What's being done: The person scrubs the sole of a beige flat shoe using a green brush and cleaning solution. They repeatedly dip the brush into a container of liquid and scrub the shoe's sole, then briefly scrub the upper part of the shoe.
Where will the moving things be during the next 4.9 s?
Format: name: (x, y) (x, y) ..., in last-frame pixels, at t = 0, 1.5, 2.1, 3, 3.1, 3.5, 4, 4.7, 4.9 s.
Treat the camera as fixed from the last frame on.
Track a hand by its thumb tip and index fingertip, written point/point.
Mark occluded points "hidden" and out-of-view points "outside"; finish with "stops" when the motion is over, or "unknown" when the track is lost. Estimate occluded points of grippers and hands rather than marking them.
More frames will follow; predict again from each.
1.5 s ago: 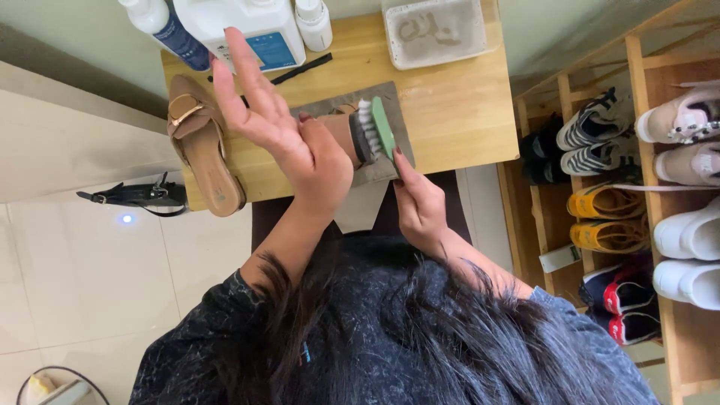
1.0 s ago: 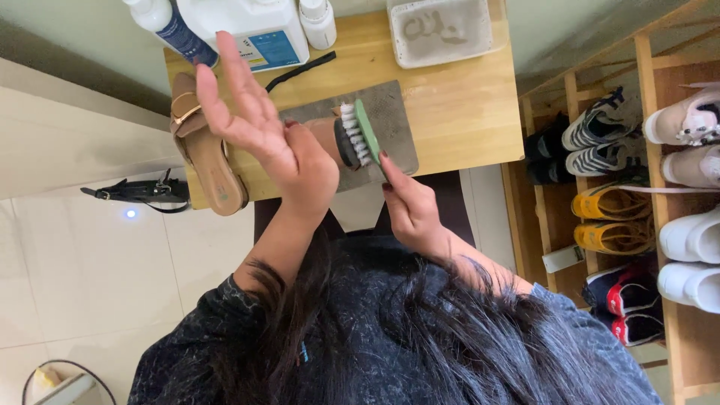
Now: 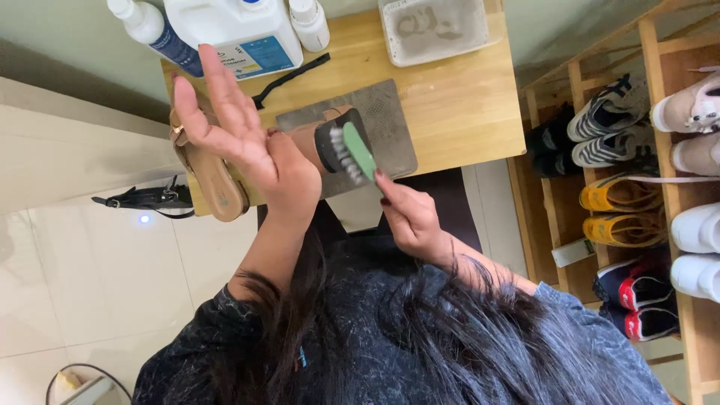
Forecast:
green scrub brush with white bristles: (356, 152) (329, 149) (333, 139) (335, 155) (341, 142) (347, 154) (334, 161) (346, 165) (354, 159)
left hand: (273, 143)/(188, 87) (255, 145)/(178, 95) (264, 155)/(198, 96) (269, 151)/(202, 90) (263, 148)/(200, 93) (262, 149)/(191, 94) (257, 147)/(190, 88) (270, 139)/(231, 81) (277, 147)/(242, 81)
right hand: (388, 201)/(379, 176) (369, 197)/(359, 173) (366, 188)/(358, 168) (366, 206)/(358, 185) (374, 189)/(363, 169) (373, 196)/(366, 179) (376, 187)/(363, 174) (365, 156)/(367, 151) (370, 145)/(377, 129)

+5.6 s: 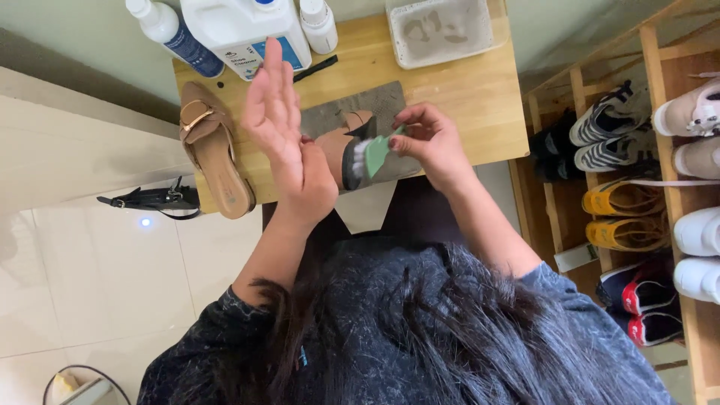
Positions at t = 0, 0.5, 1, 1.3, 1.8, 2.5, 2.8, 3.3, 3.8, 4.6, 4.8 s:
green scrub brush with white bristles: (375, 154) (377, 147) (378, 162) (381, 159) (389, 149) (383, 143) (382, 148) (374, 156) (372, 161) (379, 149) (376, 147)
beige flat shoe with black sole: (343, 149) (349, 145) (348, 143) (352, 145) (360, 146) (353, 147) (349, 146) (346, 144) (348, 141) (353, 148) (350, 147)
left hand: (303, 145)/(274, 77) (309, 144)/(289, 79) (306, 135)/(282, 74) (308, 127)/(293, 73) (322, 137)/(303, 72) (313, 138)/(291, 72) (307, 137)/(287, 70) (300, 138)/(286, 68) (306, 140)/(295, 70) (313, 143)/(309, 78) (309, 143)/(307, 78)
right hand: (390, 141)/(402, 123) (390, 136)/(402, 106) (389, 152)/(396, 125) (395, 149)/(405, 126) (399, 150)/(399, 146) (393, 144)/(393, 139) (393, 145)/(399, 137) (388, 146)/(397, 133) (388, 149)/(398, 127) (392, 137)/(405, 101) (390, 137)/(401, 102)

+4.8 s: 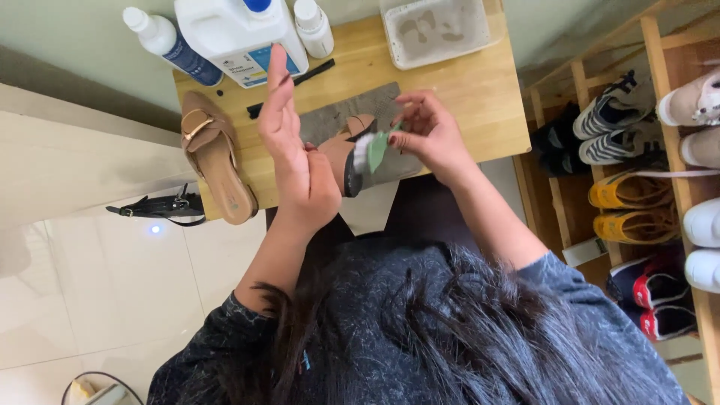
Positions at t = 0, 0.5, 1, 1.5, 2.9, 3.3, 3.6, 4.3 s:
green scrub brush with white bristles: (375, 150) (366, 147) (362, 152) (364, 160) (367, 161) (367, 152) (365, 163) (372, 167)
left hand: (305, 150)/(299, 87) (302, 154)/(294, 84) (292, 142)/(279, 82) (295, 135)/(286, 74) (305, 141)/(317, 93) (303, 143)/(319, 100) (307, 149)/(322, 103) (310, 149)/(327, 104)
right hand: (388, 139)/(398, 104) (382, 138)/(384, 115) (377, 146)/(381, 119) (381, 151)/(391, 116) (382, 153)/(392, 112) (379, 142)/(389, 103) (380, 151)/(386, 111) (385, 156)/(400, 111)

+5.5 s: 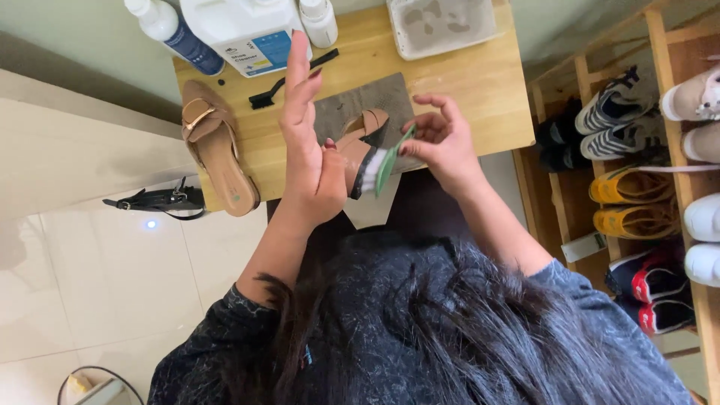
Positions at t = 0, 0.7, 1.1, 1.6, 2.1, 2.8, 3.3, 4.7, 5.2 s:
green scrub brush with white bristles: (385, 165) (390, 155) (400, 137) (391, 126) (402, 134) (398, 136) (384, 141) (370, 130) (377, 126)
beige flat shoe with black sole: (359, 150) (361, 148) (366, 144) (375, 161) (375, 155) (372, 157) (367, 158) (339, 144) (349, 147)
left hand: (325, 139)/(325, 82) (345, 131)/(344, 83) (345, 170)/(322, 66) (369, 212)/(351, 92) (361, 177)/(342, 67) (356, 159)/(326, 57) (343, 143)/(318, 67) (300, 121)/(278, 54) (314, 121)/(308, 58)
right hand: (399, 148)/(416, 103) (405, 144)/(399, 134) (425, 123)/(415, 111) (416, 104)/(408, 99) (431, 114)/(424, 112) (422, 125)/(413, 121) (405, 142)/(398, 150) (390, 119)/(394, 111) (396, 117)/(403, 102)

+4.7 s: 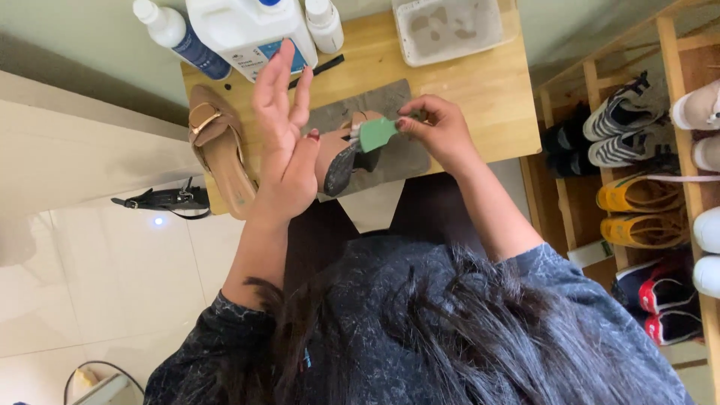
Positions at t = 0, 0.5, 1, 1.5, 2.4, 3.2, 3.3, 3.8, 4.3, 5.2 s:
green scrub brush with white bristles: (376, 134) (383, 130) (375, 132) (370, 123) (385, 119) (380, 126) (364, 136) (363, 138) (365, 139) (378, 127)
beige flat shoe with black sole: (344, 152) (354, 155) (344, 154) (337, 148) (336, 145) (332, 142) (332, 142) (334, 140) (332, 137) (339, 126)
left hand: (306, 128)/(284, 63) (320, 129)/(313, 67) (299, 133)/(287, 64) (286, 130)/(275, 57) (280, 127)/(269, 56) (277, 122)/(265, 57) (275, 125)/(265, 59) (275, 121)/(265, 58) (279, 118)/(262, 62) (277, 99)/(264, 50)
right hand: (396, 123)/(401, 115) (403, 121)/(409, 106) (395, 126)/(405, 104) (394, 116)/(410, 97) (403, 111)/(422, 93) (399, 123)/(414, 120) (385, 128)/(404, 124) (389, 133)/(405, 128) (388, 135)/(409, 135) (400, 126)/(412, 130)

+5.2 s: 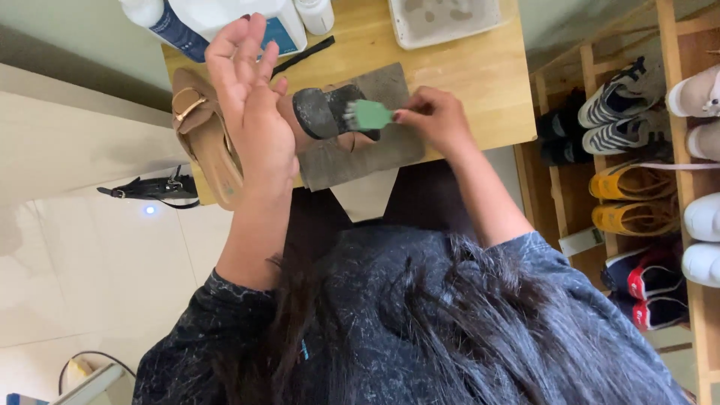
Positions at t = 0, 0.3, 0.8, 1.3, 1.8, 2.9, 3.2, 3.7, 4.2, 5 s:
green scrub brush with white bristles: (371, 115) (377, 121) (363, 124) (360, 133) (345, 137) (345, 149) (338, 146) (358, 136) (340, 139) (363, 121)
beige flat shoe with black sole: (330, 115) (328, 111) (328, 113) (323, 125) (303, 150) (290, 159) (287, 160) (288, 165) stops
left hand: (264, 86)/(247, 33) (260, 78)/(241, 24) (261, 72)/(238, 26) (263, 89)/(247, 55) (234, 153)/(210, 129) (214, 146)/(208, 125) (206, 153)/(201, 135) (212, 170)/(211, 154) (224, 173)/(220, 155) (218, 177)/(224, 158)
right hand: (393, 115)/(406, 118) (399, 118)/(410, 118) (384, 116)/(392, 118) (382, 128)/(394, 130) (378, 134)/(393, 116) (369, 135)/(376, 129) (366, 137)/(378, 113) (383, 127)/(401, 102) (366, 130)/(381, 106) (386, 117)/(409, 90)

